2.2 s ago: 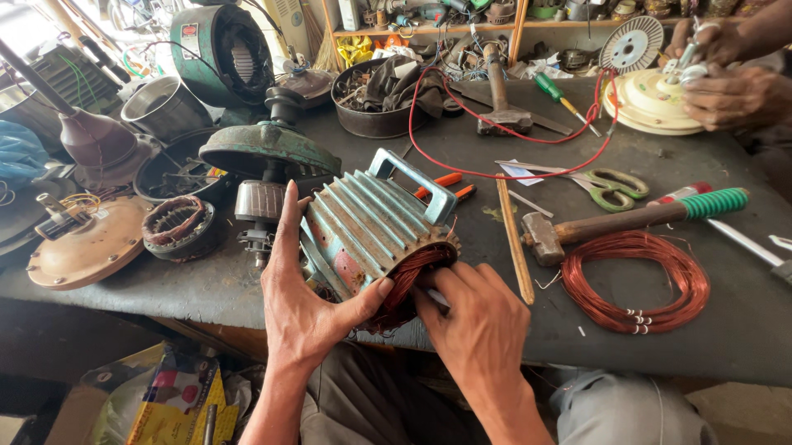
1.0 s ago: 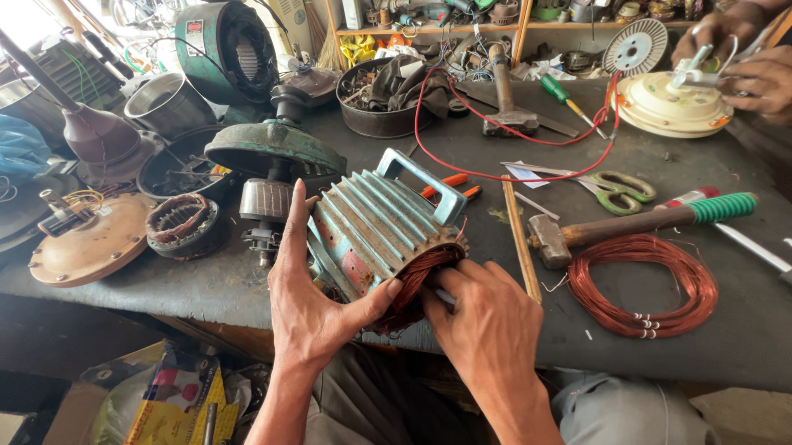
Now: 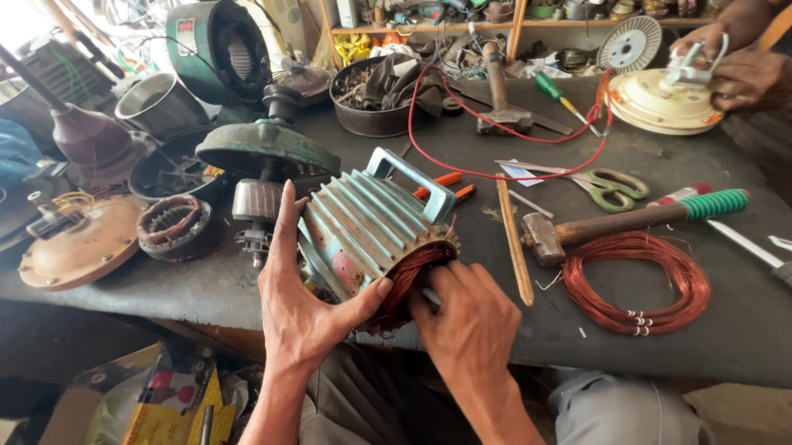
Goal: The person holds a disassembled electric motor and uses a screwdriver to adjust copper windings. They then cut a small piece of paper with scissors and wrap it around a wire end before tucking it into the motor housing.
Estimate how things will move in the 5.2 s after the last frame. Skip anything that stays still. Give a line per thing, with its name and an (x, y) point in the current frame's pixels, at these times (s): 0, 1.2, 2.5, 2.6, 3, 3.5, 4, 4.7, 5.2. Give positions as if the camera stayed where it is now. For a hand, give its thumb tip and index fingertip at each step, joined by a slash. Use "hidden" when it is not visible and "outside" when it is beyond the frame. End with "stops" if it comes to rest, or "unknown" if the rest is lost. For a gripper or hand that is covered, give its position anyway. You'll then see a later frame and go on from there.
blue finned motor housing with copper windings: (374, 245) (383, 239) (398, 225) (406, 224) (437, 233) (385, 235) (384, 232) (391, 234) (394, 230)
left hand: (389, 284)/(284, 181) (397, 273)/(294, 171) (418, 251)/(318, 157) (425, 250)/(330, 152) (475, 237)/(416, 133) (318, 179)/(330, 173) (307, 190)/(343, 201) (313, 193)/(351, 201) (317, 189)/(354, 198)
right hand: (415, 293)/(433, 290) (421, 289)/(433, 283) (429, 271)/(441, 265) (432, 275)/(446, 266) (425, 308)/(448, 271) (392, 306)/(422, 273) (414, 282)/(424, 266) (415, 280)/(420, 266) (420, 277)/(428, 263)

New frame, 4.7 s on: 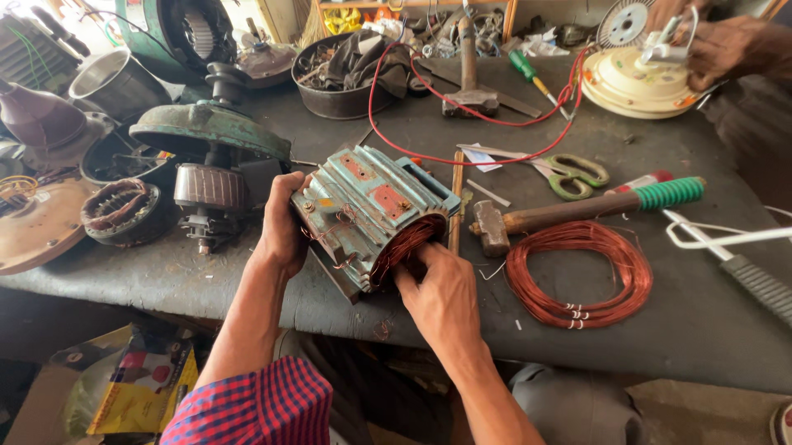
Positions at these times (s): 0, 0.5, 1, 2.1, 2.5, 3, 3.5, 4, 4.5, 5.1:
blue finned motor housing with copper windings: (374, 218) (376, 214) (380, 215) (372, 217) (375, 219) (365, 208) (351, 200) (337, 200) (318, 202) (356, 209)
left hand: (293, 174)/(334, 183) (298, 171)/(338, 180) (301, 173)/(338, 179) (285, 172)/(330, 179) (284, 175)/(336, 176) (282, 166)/(330, 169) (266, 156)/(302, 155) (253, 164)/(268, 160) (247, 174)/(271, 166) (275, 165)/(300, 160)
right hand: (396, 265)/(402, 250) (401, 262)/(409, 248) (404, 264)/(411, 249) (398, 272)/(401, 260) (400, 274)/(405, 264) (394, 262)/(396, 253) (439, 224)/(454, 199) (452, 214)/(431, 172) (431, 229)/(405, 156) (413, 249)/(428, 188)

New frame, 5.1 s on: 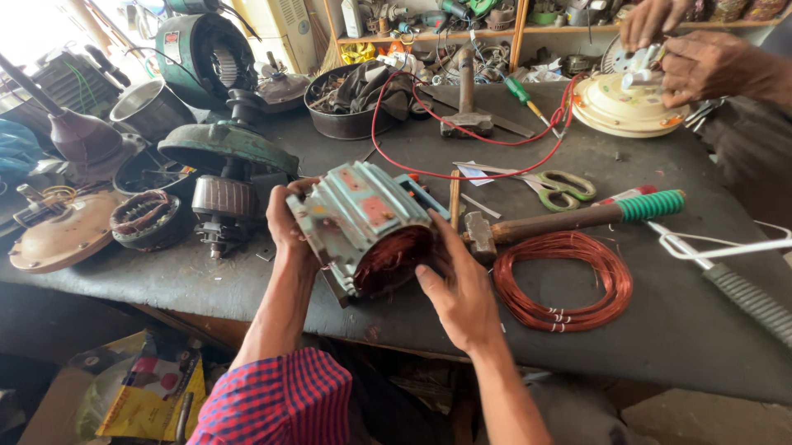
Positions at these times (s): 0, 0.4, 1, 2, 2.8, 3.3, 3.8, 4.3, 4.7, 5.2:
blue finned motor housing with copper windings: (365, 229) (362, 228) (366, 229) (379, 228) (404, 239) (411, 252) (411, 255) (416, 257) (421, 258) (424, 275)
left hand: (291, 187)/(315, 183) (294, 186)/(312, 183) (295, 190)/(317, 185) (345, 300)/(299, 265) (440, 361)/(435, 331) (447, 380)/(446, 339) (444, 388)/(444, 352) (423, 389)/(436, 361) (429, 395)/(442, 369) (436, 410)/(443, 386)
right hand: (418, 267)/(433, 209) (436, 274)/(440, 251) (383, 288)/(385, 273) (426, 273)/(431, 253) (449, 291)/(438, 263) (456, 303)/(447, 274) (461, 305)/(455, 283) (467, 307)/(456, 283) (474, 315)/(458, 290) (479, 342)/(470, 318)

